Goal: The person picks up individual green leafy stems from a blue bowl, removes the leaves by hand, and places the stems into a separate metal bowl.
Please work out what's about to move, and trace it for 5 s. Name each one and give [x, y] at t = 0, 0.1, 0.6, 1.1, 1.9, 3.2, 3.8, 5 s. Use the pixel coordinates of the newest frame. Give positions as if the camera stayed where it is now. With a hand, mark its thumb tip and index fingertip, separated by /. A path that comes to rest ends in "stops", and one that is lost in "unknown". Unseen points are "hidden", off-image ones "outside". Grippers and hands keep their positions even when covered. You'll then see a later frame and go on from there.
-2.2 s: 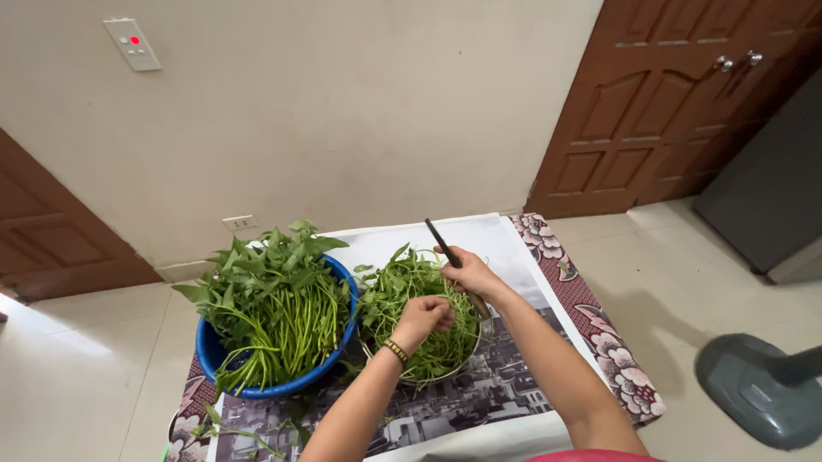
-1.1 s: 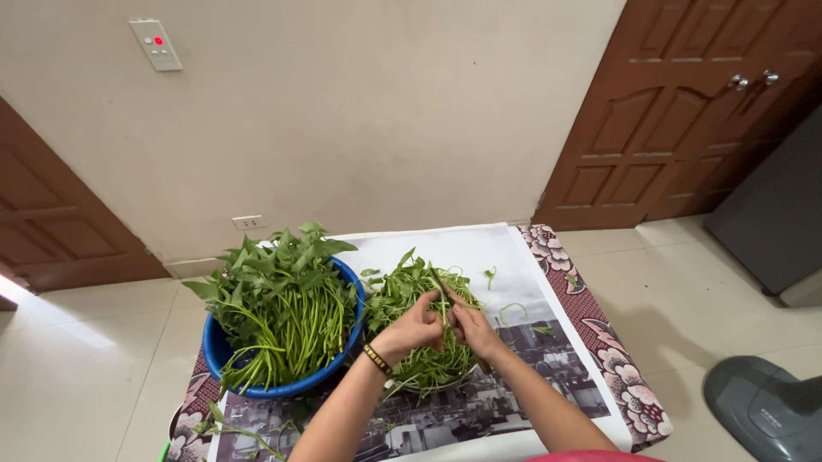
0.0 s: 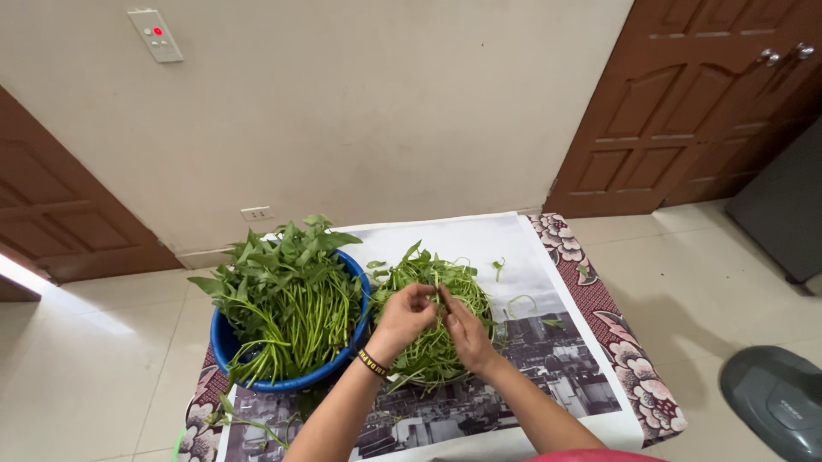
dark-bladed kitchen knife: [451, 317] [451, 316] [451, 324] [452, 302] [466, 308] [441, 333] [448, 328] [436, 319]
thin green stem: [437, 295] [438, 299] [438, 311] [445, 313] hidden hidden hidden hidden
leafy green stem: hidden hidden hidden hidden [305, 287] [432, 298] [431, 318] [428, 317]
left hand: [434, 308]/[434, 293] [438, 317]/[435, 291] [433, 321]/[435, 296] [443, 315]/[431, 279] [314, 296]/[307, 300] [427, 313]/[433, 313] [428, 342]/[429, 303] [426, 331]/[418, 299]
right hand: [450, 314]/[443, 284] [451, 314]/[442, 285] [452, 320]/[439, 291] [452, 298]/[454, 272] [463, 291]/[450, 294] [447, 342]/[436, 307] [444, 319]/[438, 298] [435, 314]/[427, 294]

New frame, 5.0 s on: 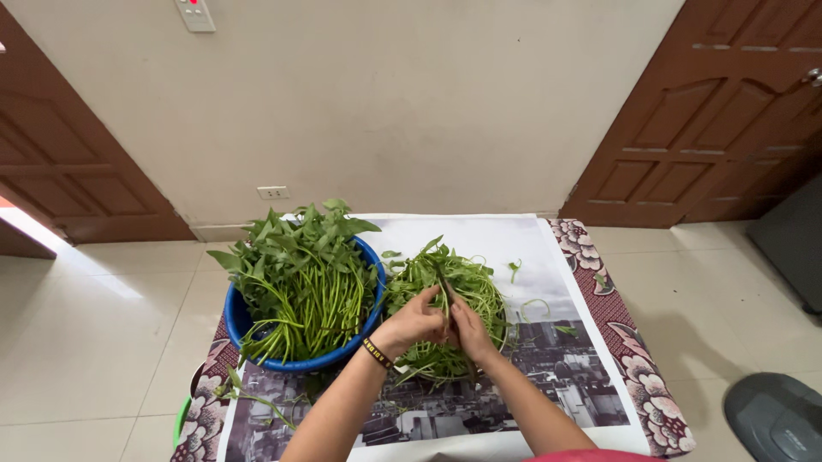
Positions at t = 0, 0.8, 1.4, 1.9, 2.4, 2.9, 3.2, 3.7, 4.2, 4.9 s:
dark-bladed kitchen knife: [453, 309] [485, 296] [480, 296] [482, 327] [469, 319] [458, 318] [455, 320] [470, 311] [453, 330] [454, 319]
leafy green stem: hidden [314, 279] [390, 281] [450, 278] [444, 273] [451, 272] [450, 283] [453, 300] [436, 288] [440, 299]
left hand: [444, 320]/[438, 288] [321, 296]/[322, 297] [385, 291]/[388, 285] [447, 286]/[451, 282] [442, 279]/[447, 277] [442, 283]/[449, 282] [445, 307]/[450, 302] [445, 331]/[451, 293] [430, 298]/[435, 296] [438, 322]/[435, 293]
right hand: [454, 304]/[446, 284] [482, 282]/[477, 268] [477, 288]/[478, 260] [480, 321]/[477, 288] [464, 328]/[458, 292] [462, 330]/[453, 292] [458, 330]/[450, 294] [462, 299]/[458, 275] [450, 332]/[444, 304] [451, 309]/[444, 286]

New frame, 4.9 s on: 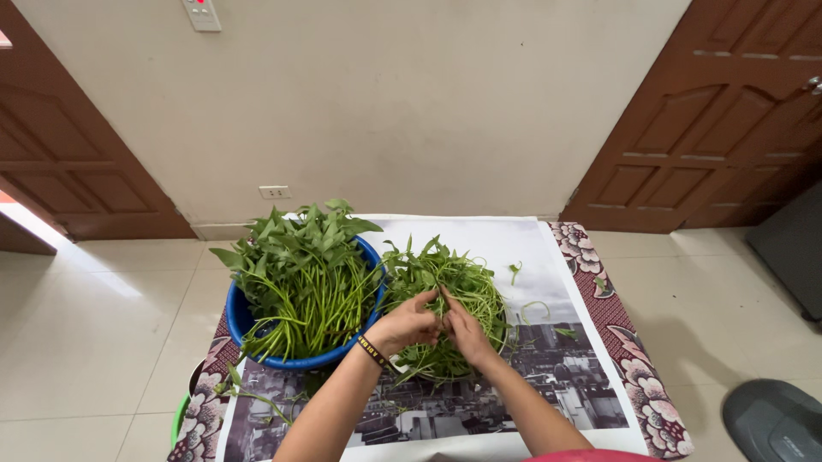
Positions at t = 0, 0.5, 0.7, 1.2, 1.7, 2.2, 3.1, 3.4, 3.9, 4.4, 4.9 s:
dark-bladed kitchen knife: [453, 320] [466, 304] [474, 291] [473, 291] [466, 304] [449, 324] [457, 314] [458, 317] [462, 305] [463, 297] [481, 292]
leafy green stem: hidden hidden hidden [358, 267] [439, 281] [440, 277] [445, 291] [443, 302] [443, 300] hidden hidden
long leafy green stem: hidden hidden hidden hidden hidden hidden hidden hidden hidden [394, 251] [467, 271]
left hand: [437, 322]/[435, 294] [447, 334]/[451, 290] [429, 324]/[435, 289] [362, 287]/[362, 289] [430, 306]/[433, 306] [434, 286]/[439, 288] [440, 311]/[442, 291] [436, 330]/[437, 287] [422, 315]/[429, 296] [379, 278]/[373, 279] [434, 315]/[434, 312]
right hand: [450, 310]/[444, 287] [458, 290]/[456, 274] [472, 279]/[469, 273] [475, 287]/[470, 272] [469, 293]/[447, 284] [455, 336]/[446, 299] [454, 312]/[450, 282] [452, 308]/[448, 283] [460, 291]/[452, 284] [466, 290]/[457, 273] [482, 278]/[460, 269]

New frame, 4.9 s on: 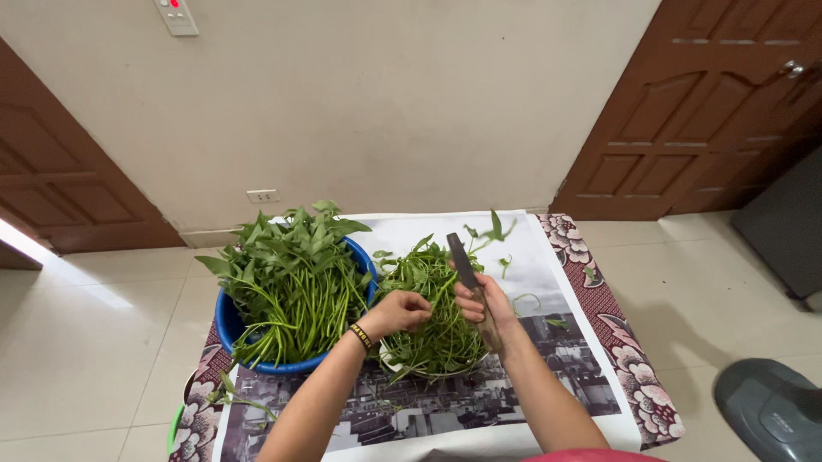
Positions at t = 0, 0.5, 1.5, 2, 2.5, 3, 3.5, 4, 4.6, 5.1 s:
dark-bladed kitchen knife: [474, 289] [457, 338] [445, 328] [444, 322] [451, 317] [451, 314] [451, 306] [443, 312] [442, 310] [445, 304]
long leafy green stem: [459, 268] [438, 268] [443, 279] [446, 280] [435, 294] [431, 310] [434, 315] [413, 270] [431, 279] [431, 301]
left hand: [428, 314]/[429, 311] [429, 281]/[436, 285] [431, 294]/[437, 299] [433, 319]/[442, 299] [434, 328]/[433, 293] [428, 336]/[430, 298] [428, 351]/[435, 307] [416, 296]/[419, 295] [430, 297]/[433, 290] [431, 314]/[438, 290]
right hand: [474, 275]/[451, 267] [456, 344]/[445, 309] [452, 340]/[442, 304] [450, 332]/[440, 295] [446, 314]/[439, 286] [441, 305]/[435, 283] [439, 293]/[436, 275] [445, 302]/[436, 318] [441, 310]/[437, 279] [447, 295]/[440, 305]

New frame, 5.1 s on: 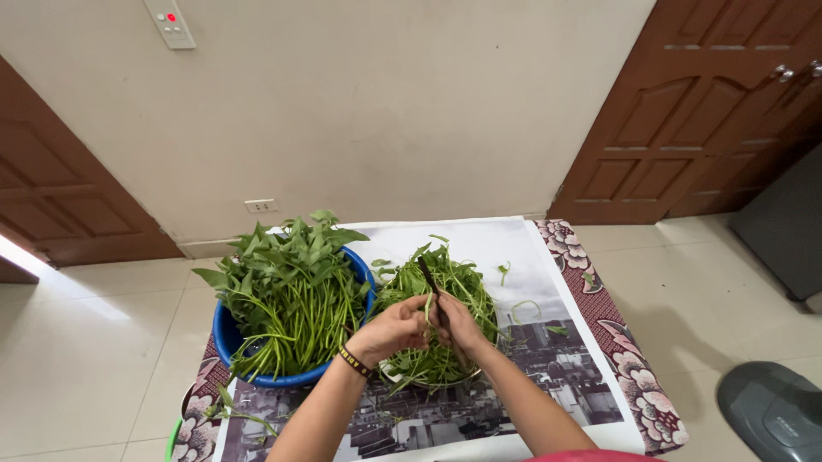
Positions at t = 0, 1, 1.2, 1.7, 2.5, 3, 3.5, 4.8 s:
dark-bladed kitchen knife: [442, 311] [444, 319] [447, 318] [443, 322] [439, 321] [450, 310] [477, 279] [452, 302]
long leafy green stem: [428, 308] [431, 304] [435, 308] [430, 304] [434, 312] [432, 304] [429, 283] hidden
left hand: [427, 322]/[435, 297] [427, 314]/[429, 294] [431, 335]/[429, 294] [422, 302]/[433, 298] [423, 298]/[432, 290] [426, 314]/[429, 287] [423, 299]/[418, 274] [433, 295]/[438, 284]
right hand: [444, 302]/[437, 312] [445, 318]/[437, 292] [446, 311]/[433, 303] [441, 323]/[434, 291] [440, 330]/[433, 296] [446, 304]/[437, 279] [454, 286]/[446, 256] [446, 300]/[439, 273]

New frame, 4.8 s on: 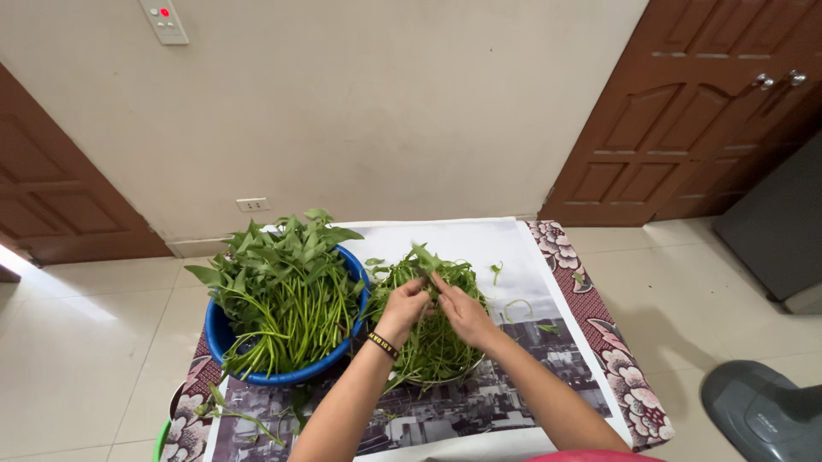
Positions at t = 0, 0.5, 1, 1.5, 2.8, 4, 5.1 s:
dark-bladed kitchen knife: [448, 300] [461, 304] [456, 301] [467, 274] [462, 305] [450, 293] [465, 303]
leaf-tipped green stem: [424, 272] [424, 289] [423, 291] [434, 282] [453, 298] [446, 298] hidden
left hand: [428, 294]/[434, 282] [424, 293]/[425, 275] [414, 298]/[418, 296] [417, 319]/[424, 319] [449, 326]/[450, 279] [446, 315]/[440, 279] [426, 302]/[430, 304]
right hand: [442, 298]/[435, 271] [456, 285]/[449, 306] [451, 285]/[427, 286] [465, 257]/[451, 264] [460, 301]/[455, 275] [451, 285]/[443, 271] [462, 289]/[437, 278]

